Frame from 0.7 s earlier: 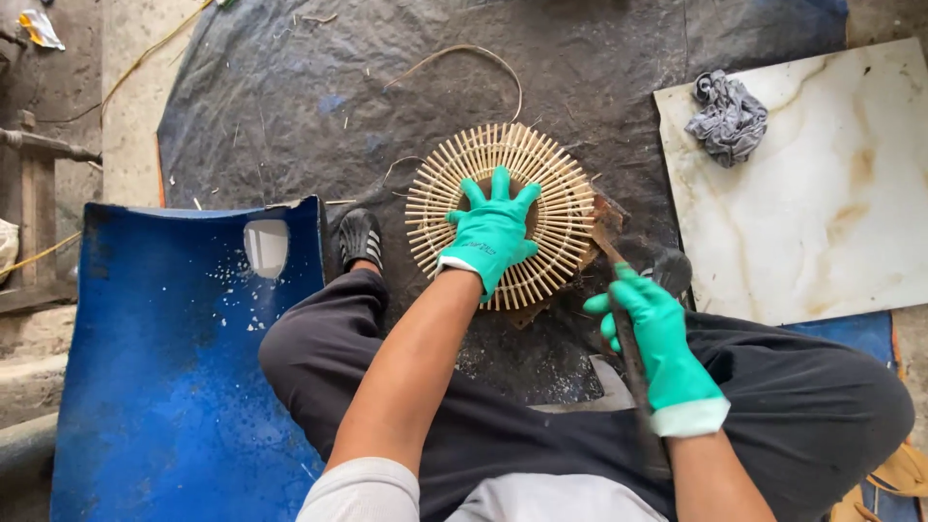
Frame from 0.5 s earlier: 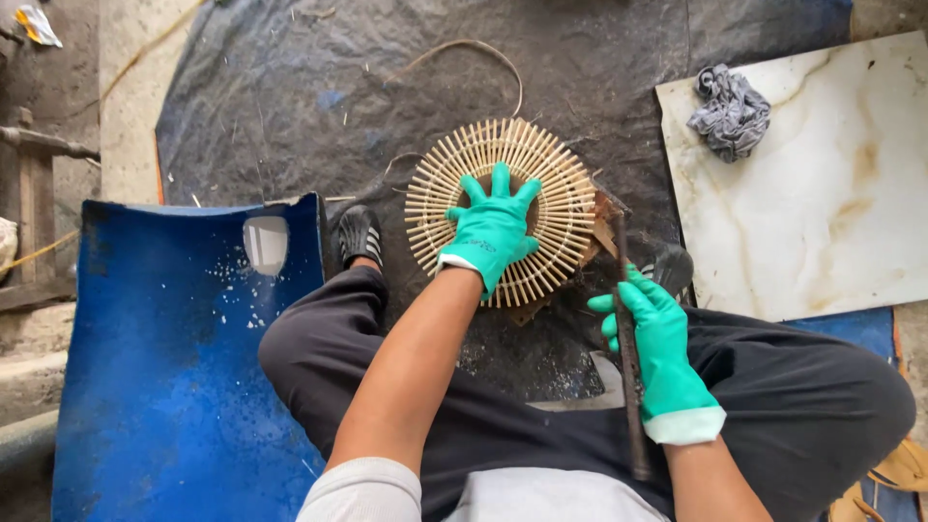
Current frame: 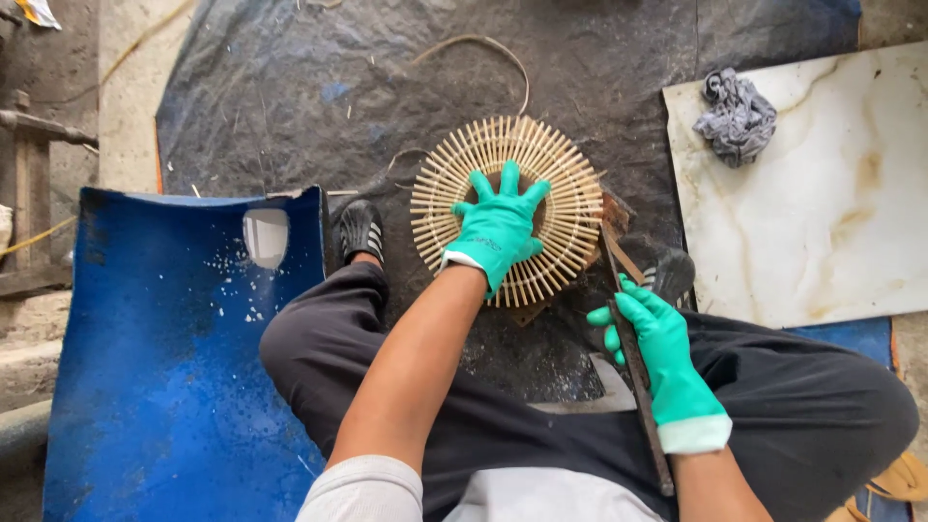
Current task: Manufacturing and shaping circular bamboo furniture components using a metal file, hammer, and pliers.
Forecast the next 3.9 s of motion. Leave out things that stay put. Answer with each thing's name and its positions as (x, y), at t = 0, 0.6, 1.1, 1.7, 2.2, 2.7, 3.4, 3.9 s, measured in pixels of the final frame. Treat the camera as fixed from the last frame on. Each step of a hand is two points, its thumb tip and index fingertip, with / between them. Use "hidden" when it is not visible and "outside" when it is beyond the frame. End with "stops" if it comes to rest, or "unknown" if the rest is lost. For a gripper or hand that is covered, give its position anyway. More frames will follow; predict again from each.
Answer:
round wooden turntable mold: (506, 204) (507, 206) (511, 208) (516, 199) (525, 203) (518, 208) (506, 205) (515, 204)
left hand: (538, 254)/(546, 187) (546, 244)/(537, 176) (540, 250)/(538, 179) (546, 244)/(549, 182) (546, 249)/(541, 179) (544, 252)/(545, 181) (551, 238)/(534, 169) (543, 249)/(506, 170)
right hand: (623, 299)/(615, 282) (626, 292)/(618, 275) (630, 285)/(623, 271) (631, 278)/(624, 263) (627, 282)/(618, 269) (627, 279)/(621, 264) (619, 288)/(611, 281) (625, 284)/(618, 270)

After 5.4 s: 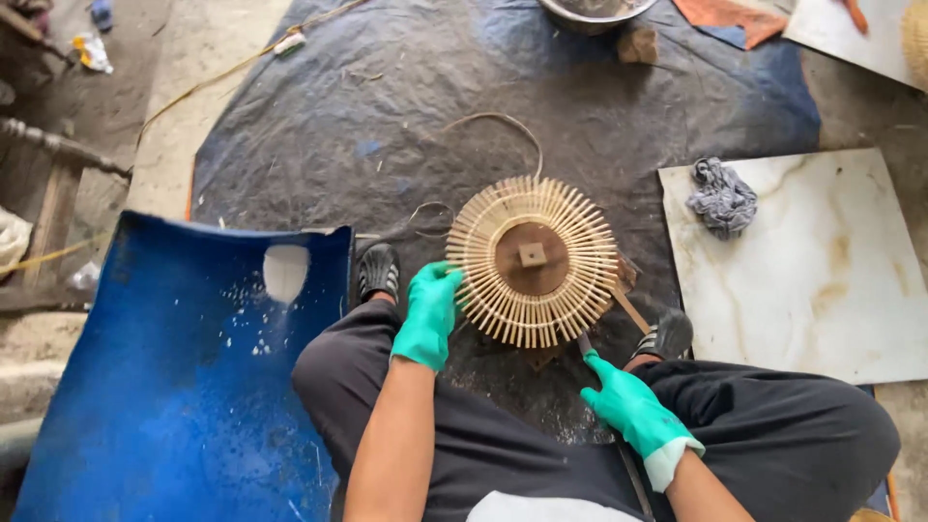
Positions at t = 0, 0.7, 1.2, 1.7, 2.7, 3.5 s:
spoked bamboo ring: (531, 261) (573, 238) (743, 199) (872, 247) stops
long dark metal blade tool: (615, 428) (619, 397) (619, 397) (619, 397) (638, 329) (544, 125)
right hand: (585, 394)/(589, 351) (664, 309)/(642, 291) (802, 228)/(780, 233) (839, 303)/(810, 279) (622, 320)/(639, 290) (609, 217)/(613, 196)

